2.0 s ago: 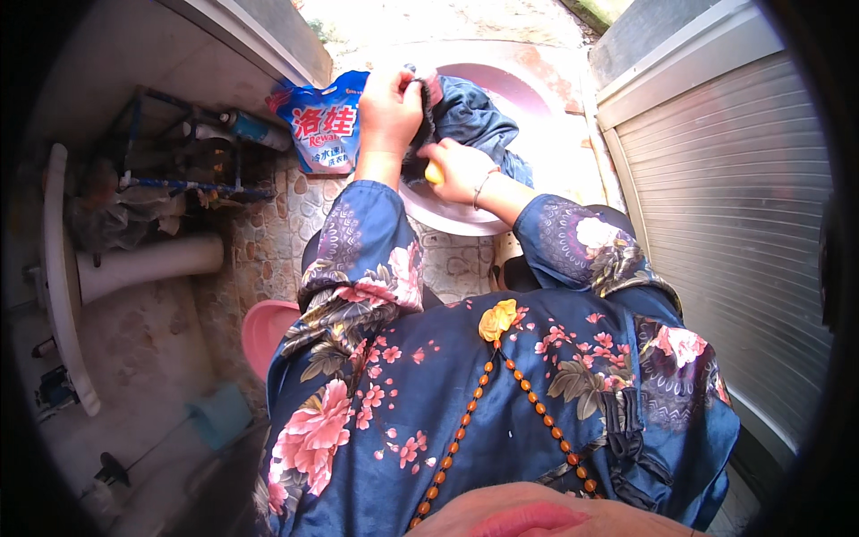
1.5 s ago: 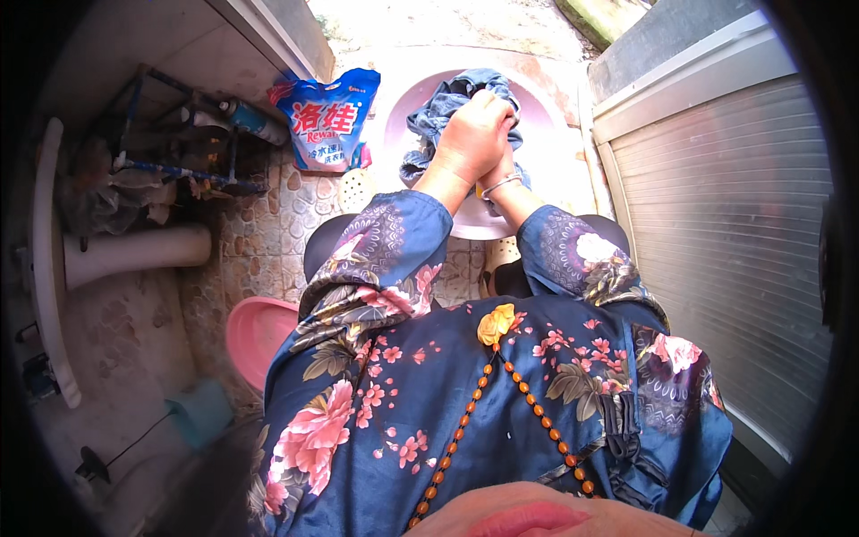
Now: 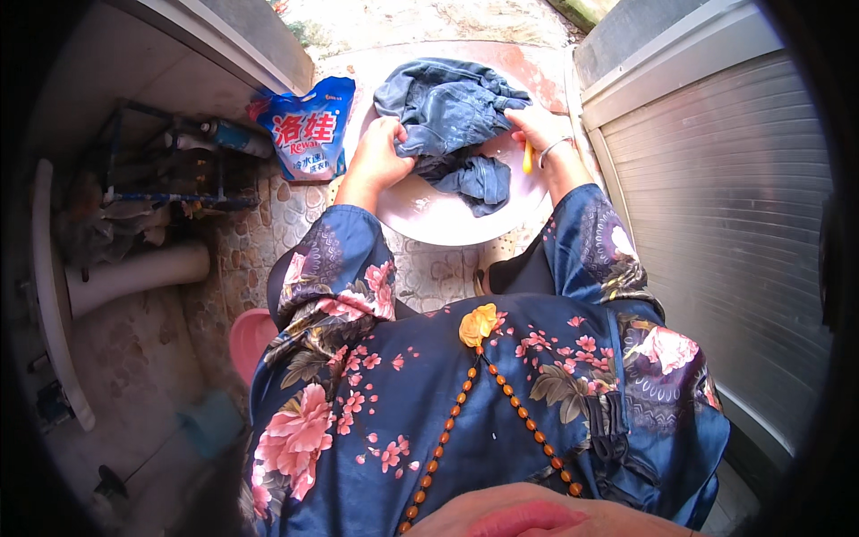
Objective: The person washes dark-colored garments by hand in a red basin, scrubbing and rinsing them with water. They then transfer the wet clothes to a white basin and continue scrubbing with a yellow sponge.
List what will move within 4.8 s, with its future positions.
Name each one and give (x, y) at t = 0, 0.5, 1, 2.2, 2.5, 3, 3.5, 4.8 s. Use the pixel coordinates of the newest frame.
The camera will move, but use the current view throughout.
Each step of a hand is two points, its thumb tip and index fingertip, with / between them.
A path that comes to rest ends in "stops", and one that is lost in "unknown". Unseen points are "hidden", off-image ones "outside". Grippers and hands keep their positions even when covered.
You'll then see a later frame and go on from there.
dark blue garment: (450, 118) (435, 112) (448, 137) (441, 139) (467, 132) (476, 128) (479, 127) (468, 146)
yellow soap bar: (528, 156) (476, 185) (514, 154) (496, 115) (420, 106) (419, 90) (430, 70) (489, 101)
left hand: (407, 154)/(402, 137) (441, 193)/(435, 183) (411, 129)/(401, 138) (380, 103)/(384, 105) (399, 106)/(404, 105) (390, 74)/(419, 81) (401, 73)/(428, 87) (456, 137)/(450, 131)
right hand: (502, 112)/(507, 112) (435, 153)/(448, 139) (498, 135)/(470, 108) (469, 75)/(484, 61) (385, 71)/(408, 63) (400, 75)/(421, 50) (413, 61)/(429, 45) (468, 101)/(463, 88)

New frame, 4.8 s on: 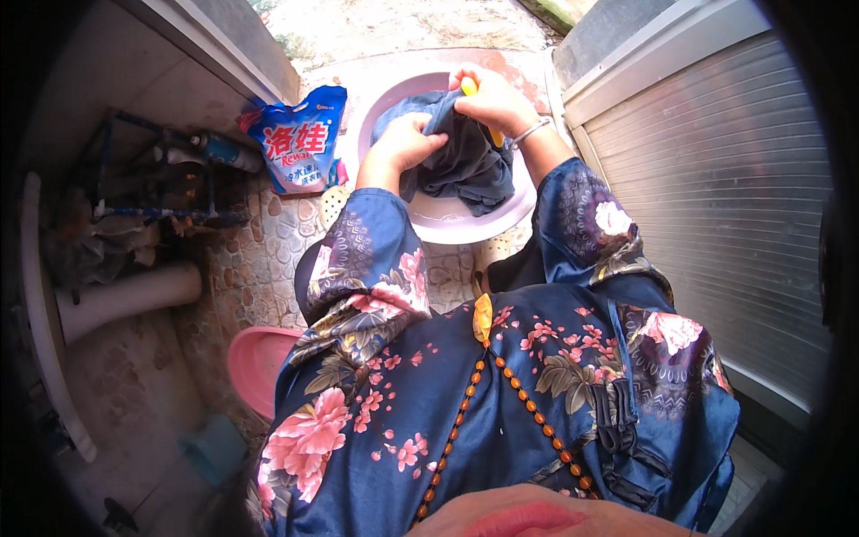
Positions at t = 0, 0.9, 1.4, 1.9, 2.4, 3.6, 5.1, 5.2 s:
dark blue garment: (460, 150) (479, 125) (459, 155) (490, 125) (485, 130) (476, 133) (394, 174) (394, 174)
yellow soap bar: (481, 105) (453, 116) (437, 122) (446, 109) hidden hidden (459, 132) (454, 128)
left hand: (448, 141)/(442, 136) (424, 85)/(444, 100) (426, 87)/(441, 102) (417, 87)/(442, 109) (417, 87)/(432, 104) (428, 128)/(440, 103) (463, 156)/(455, 117) (460, 153)/(451, 116)
right hand: (459, 105)/(454, 92) (424, 99)/(429, 81) (440, 95)/(438, 84) (427, 104)/(434, 91) (425, 87)/(433, 86) (416, 90)/(424, 80) (471, 100)/(462, 97) (469, 100)/(461, 97)

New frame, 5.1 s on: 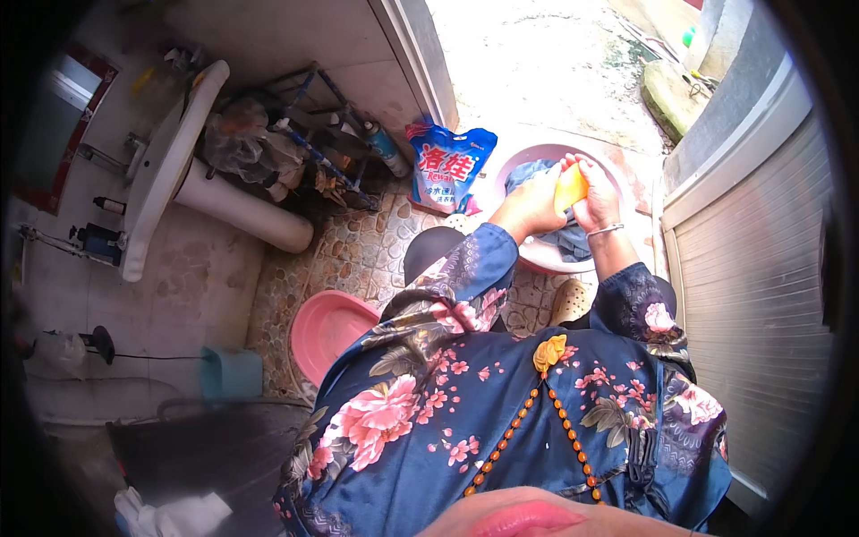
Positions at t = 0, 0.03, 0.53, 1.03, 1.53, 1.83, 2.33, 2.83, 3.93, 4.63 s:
dark blue garment: (544, 201) (544, 201) (544, 201) (544, 201) (544, 201) (544, 201) (544, 201) (544, 201) (588, 225) (565, 234)
yellow soap bar: (570, 188) (567, 183) (500, 159) (298, 133) (206, 122) (218, 114) (231, 96) (290, 115) stops
left hand: (563, 209)/(563, 172) (561, 206)/(560, 170) (499, 170)/(483, 152) (321, 150)/(297, 145) (219, 133)/(206, 136) (233, 123)/(212, 136) (249, 101)/(226, 115) (352, 117)/(344, 112) (527, 222)/(537, 212) (525, 202)/(537, 194)
right hand: (580, 160)/(573, 156) (579, 160)/(572, 155) (578, 178)/(566, 172) (604, 210)/(594, 206) (620, 241)/(611, 238) (623, 248)/(614, 245) (620, 255)/(611, 252) (639, 226)/(626, 225) (538, 193)/(528, 180) (550, 199)/(542, 201)

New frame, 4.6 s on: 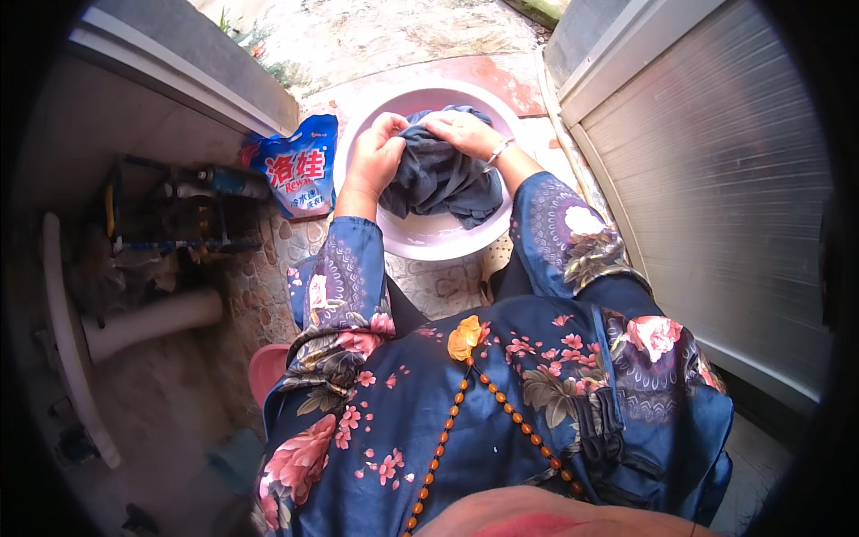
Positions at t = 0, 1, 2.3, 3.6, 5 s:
dark blue garment: (438, 168) (383, 162) (429, 184) (429, 173) (434, 189)
left hand: (398, 142)/(409, 128) (458, 125)/(446, 140) (418, 133)/(414, 129) (408, 109)/(409, 111) (443, 114)/(434, 130)
right hand: (426, 127)/(421, 132) (449, 119)/(436, 126) (440, 114)/(428, 122) (457, 115)/(459, 116) (449, 110)/(434, 121)

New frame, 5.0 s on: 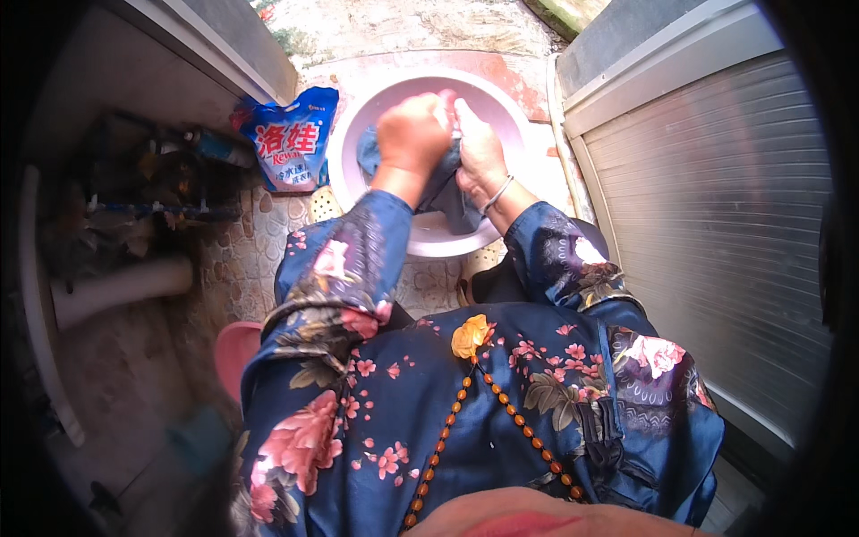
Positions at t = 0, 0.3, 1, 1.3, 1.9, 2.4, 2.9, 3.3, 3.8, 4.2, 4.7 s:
dark blue garment: (443, 177) (402, 155) (438, 165) (435, 176) (453, 164) (451, 161) (409, 152) (398, 154) (438, 184) (442, 192) (407, 154)
left hand: (453, 105)/(441, 120) (470, 118)/(458, 127) (427, 93)/(410, 112) (434, 100)/(411, 115) (440, 131)/(431, 126) (427, 100)/(422, 94) (480, 132)/(489, 122) (479, 130)/(489, 123) (441, 102)/(444, 94) (454, 113)/(459, 105) (480, 139)/(488, 135)
right hand: (458, 102)/(441, 111) (464, 97)/(452, 115) (467, 96)/(458, 106) (440, 129)/(429, 128) (471, 97)/(461, 97) (464, 103)/(458, 98) (468, 117)/(453, 118) (460, 117)/(446, 119) (452, 120)/(438, 122) (457, 119)/(442, 118) (464, 119)/(452, 120)

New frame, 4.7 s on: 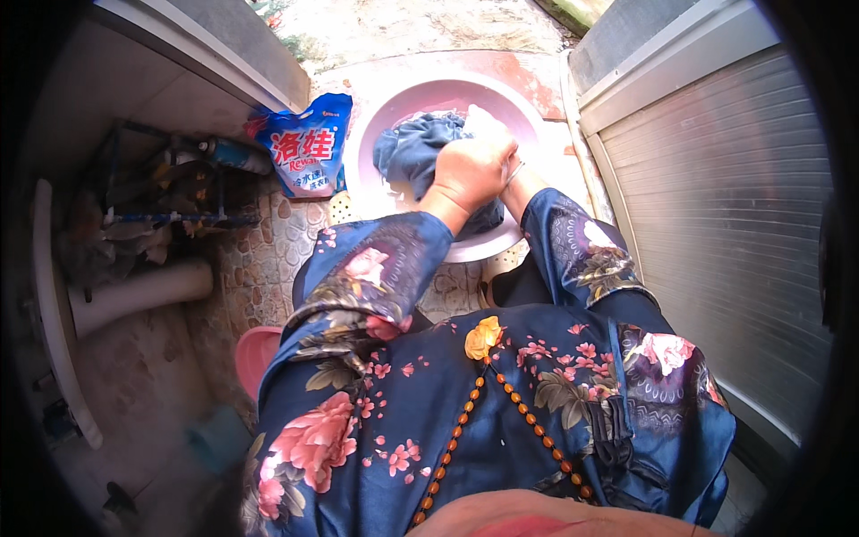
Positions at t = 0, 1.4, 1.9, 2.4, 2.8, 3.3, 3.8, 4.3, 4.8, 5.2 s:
dark blue garment: (420, 154) (455, 174) (455, 179) stops
left hand: (492, 138)/(499, 134) (440, 120)/(440, 108) (443, 122)/(446, 110) (443, 128)/(443, 116) (444, 129)/(442, 119) (446, 132)/(442, 124) (447, 136)/(447, 126) (447, 136)/(445, 128) stops
right hand: (476, 118)/(464, 120) (460, 114)/(456, 112) (468, 123)/(460, 124) (463, 128)/(453, 127) (462, 130)/(453, 127) (458, 129)/(450, 128) (458, 133)/(451, 130) (459, 135)/(451, 132) (462, 135)/(454, 131) (465, 137)/(456, 132)

